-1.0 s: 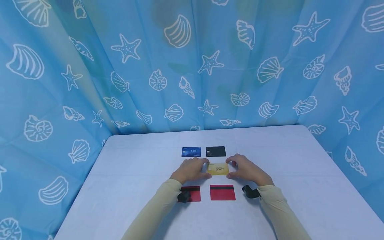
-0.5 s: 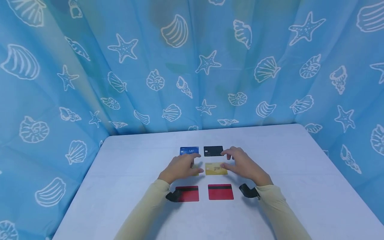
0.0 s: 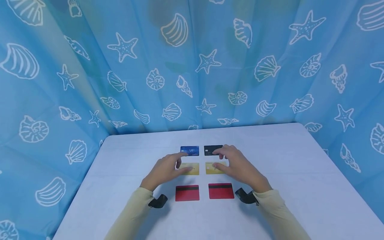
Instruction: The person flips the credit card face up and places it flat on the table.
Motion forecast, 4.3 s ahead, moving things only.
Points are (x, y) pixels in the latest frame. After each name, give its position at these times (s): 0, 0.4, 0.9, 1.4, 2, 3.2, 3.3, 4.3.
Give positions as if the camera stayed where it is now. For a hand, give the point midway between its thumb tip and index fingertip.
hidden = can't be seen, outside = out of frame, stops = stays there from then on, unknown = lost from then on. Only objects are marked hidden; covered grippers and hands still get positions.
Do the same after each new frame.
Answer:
left hand: (193, 161) (188, 168) (184, 180) (183, 187) (184, 190) (183, 190) (183, 190) (186, 188)
right hand: (215, 159) (207, 165) (200, 177) (198, 185) (199, 189) stops

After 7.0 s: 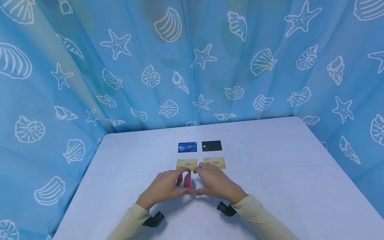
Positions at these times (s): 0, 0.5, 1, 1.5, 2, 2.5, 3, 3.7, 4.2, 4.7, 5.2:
red and white credit card: (188, 180) (190, 180) (191, 181) (189, 181) (187, 181) (186, 181) (184, 182) (184, 185) stops
left hand: (195, 179) (195, 178) (195, 178) (192, 177) (186, 176) (183, 177) (182, 180) (181, 183) (181, 186) stops

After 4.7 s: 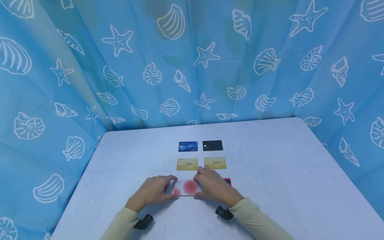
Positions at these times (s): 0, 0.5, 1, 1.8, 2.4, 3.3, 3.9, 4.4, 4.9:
red and white credit card: (227, 181) (227, 181) (227, 181) (227, 181) (227, 181) (227, 181) (219, 186) (219, 188) (215, 186)
left hand: (182, 186) (182, 186) (182, 186) (200, 167) (210, 172) (210, 178) (212, 184) stops
right hand: (197, 187) (197, 187) (198, 182) (220, 159) (223, 168) (226, 177) (228, 184) stops

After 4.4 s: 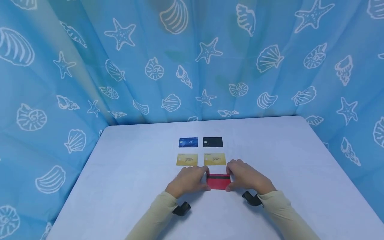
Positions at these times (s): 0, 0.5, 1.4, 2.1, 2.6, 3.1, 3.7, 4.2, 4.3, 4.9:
red and white credit card: (218, 181) (215, 180) (215, 175) (215, 172) (214, 169) (212, 169) stops
left hand: (211, 180) (211, 180) (211, 179) (218, 173) (222, 173) (225, 173) (223, 171) stops
right hand: (228, 180) (228, 181) (227, 178) (227, 175) (225, 174) (221, 174) stops

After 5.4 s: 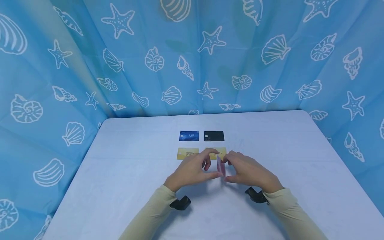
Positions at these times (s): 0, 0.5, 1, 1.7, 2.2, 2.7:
red and white credit card: (221, 167) (221, 168) (219, 169) (218, 172) (217, 175) (217, 176)
left hand: (222, 161) (217, 163) (214, 166) (212, 170) (211, 174) (211, 175)

